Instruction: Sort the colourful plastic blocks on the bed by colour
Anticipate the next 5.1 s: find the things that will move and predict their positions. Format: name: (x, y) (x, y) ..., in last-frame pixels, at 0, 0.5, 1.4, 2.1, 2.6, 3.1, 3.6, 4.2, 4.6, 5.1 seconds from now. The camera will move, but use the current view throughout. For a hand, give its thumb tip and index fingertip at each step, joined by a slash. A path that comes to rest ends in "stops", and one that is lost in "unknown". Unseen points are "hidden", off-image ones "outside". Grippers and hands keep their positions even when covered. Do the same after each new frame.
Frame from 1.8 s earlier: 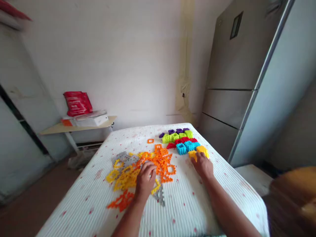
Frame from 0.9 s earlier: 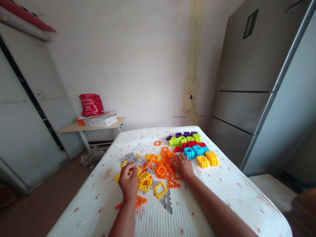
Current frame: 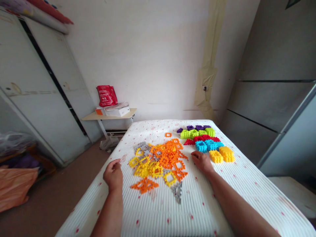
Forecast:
orange square block: hidden hidden hidden hidden hidden (173, 146) (194, 165) (193, 166) (220, 166) (235, 168)
left hand: (118, 163)/(120, 159) (131, 162)/(133, 161) (127, 162)/(130, 160) (127, 163)/(130, 160) (127, 163)/(130, 160) (128, 161)/(130, 160) stops
right hand: (193, 156)/(190, 156) (183, 158)/(184, 161) (182, 150)/(176, 147) (178, 151)/(173, 149) (172, 153)/(167, 150) (169, 149)/(169, 150) (197, 159)/(191, 158) (194, 169)/(197, 167) (220, 170)/(222, 167) (236, 171)/(239, 171)

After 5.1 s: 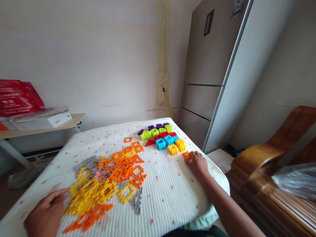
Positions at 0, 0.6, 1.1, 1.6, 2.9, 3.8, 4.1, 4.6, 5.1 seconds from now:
orange square block: (139, 149) (139, 149) (139, 149) (138, 150) (187, 154) stops
orange square block: (128, 150) (128, 150) (128, 150) (128, 150) (128, 150) (128, 150) (128, 150) (126, 150) (140, 155)
right hand: (187, 159)/(190, 157) (186, 157)/(188, 154) (143, 152)/(143, 149) (138, 152)/(141, 148) (190, 157)/(190, 153) (186, 154)/(186, 151) (161, 151)/(157, 149) (130, 150)/(128, 152) (141, 148)/(140, 150)

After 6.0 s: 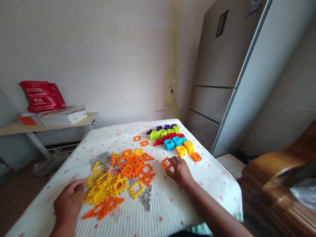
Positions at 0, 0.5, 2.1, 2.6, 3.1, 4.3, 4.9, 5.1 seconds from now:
orange square block: (167, 163) (197, 155) (196, 157) (196, 157) (196, 157) hidden hidden hidden
orange square block: (145, 143) (145, 143) hidden (150, 154) (169, 170) (196, 156) stops
right hand: (168, 168)/(168, 163) (199, 157)/(199, 153) unknown

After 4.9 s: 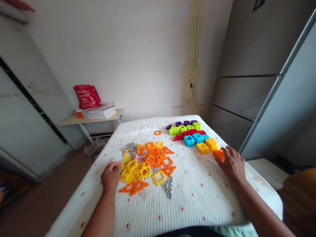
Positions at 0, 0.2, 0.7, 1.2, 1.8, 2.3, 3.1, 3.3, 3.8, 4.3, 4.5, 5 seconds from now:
orange square block: hidden hidden hidden (140, 155) (143, 156) (170, 154) (205, 148) (220, 152) stops
left hand: (116, 166)/(120, 165) (113, 167)/(117, 164) (149, 170)/(152, 163) (144, 163)/(147, 158) (144, 159)/(144, 156) (170, 163)/(165, 157) (169, 167)/(173, 166) (169, 167)/(173, 167) (170, 167)/(174, 168) (168, 169)/(175, 169) (168, 170)/(176, 169) (138, 148)/(138, 147)
right hand: (217, 155)/(219, 149) (210, 159)/(207, 157) (183, 175)/(181, 177) (174, 167)/(173, 170) (175, 166)/(174, 169) (173, 160)/(171, 154) (202, 150)/(204, 140) (218, 152)/(222, 145) (217, 154)/(221, 149) (216, 155)/(220, 149) (216, 153)/(223, 146) (219, 151)/(219, 144)

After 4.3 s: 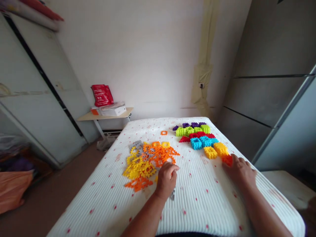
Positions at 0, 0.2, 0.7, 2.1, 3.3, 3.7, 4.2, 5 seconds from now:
orange square block: hidden hidden (146, 146) (155, 148) (197, 159) (230, 159) stops
left hand: (173, 170)/(180, 170) (173, 171)/(181, 171) (145, 146)/(145, 145) (157, 151)/(155, 146) (180, 163)/(180, 165) (183, 167)/(183, 169) (183, 168)/(184, 170) (173, 167)/(176, 169)
right hand: (226, 161)/(231, 155) (225, 159)/(234, 152) (229, 157)/(230, 150) (218, 160)/(216, 154) (198, 165)/(199, 154) (232, 162)/(232, 156) (230, 162)/(231, 158) (232, 160)/(233, 154)

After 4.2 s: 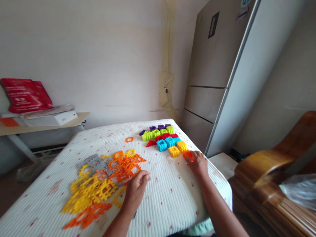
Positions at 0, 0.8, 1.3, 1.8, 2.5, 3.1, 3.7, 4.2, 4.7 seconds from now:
orange square frame block: (129, 140) (129, 140) (129, 140) (129, 140) (129, 140) (127, 145) (116, 150) stops
white square block: hidden hidden hidden hidden hidden (87, 168) (80, 168) (71, 170) (58, 175)
left hand: (149, 175)/(150, 177) (139, 176)/(142, 178) (113, 177)/(118, 178) (66, 183)/(66, 176) (85, 174)/(82, 173) (82, 174)/(79, 176) (75, 175)/(71, 177) (66, 177)/(61, 178) (61, 174)/(58, 172)
right hand: (190, 157)/(190, 153) (190, 155)/(191, 150) (169, 172)/(166, 165) (134, 175)/(136, 159) (124, 148)/(124, 143) (127, 147)/(128, 146) (111, 167)/(110, 161) (114, 181)/(111, 179) (151, 168)/(149, 172)

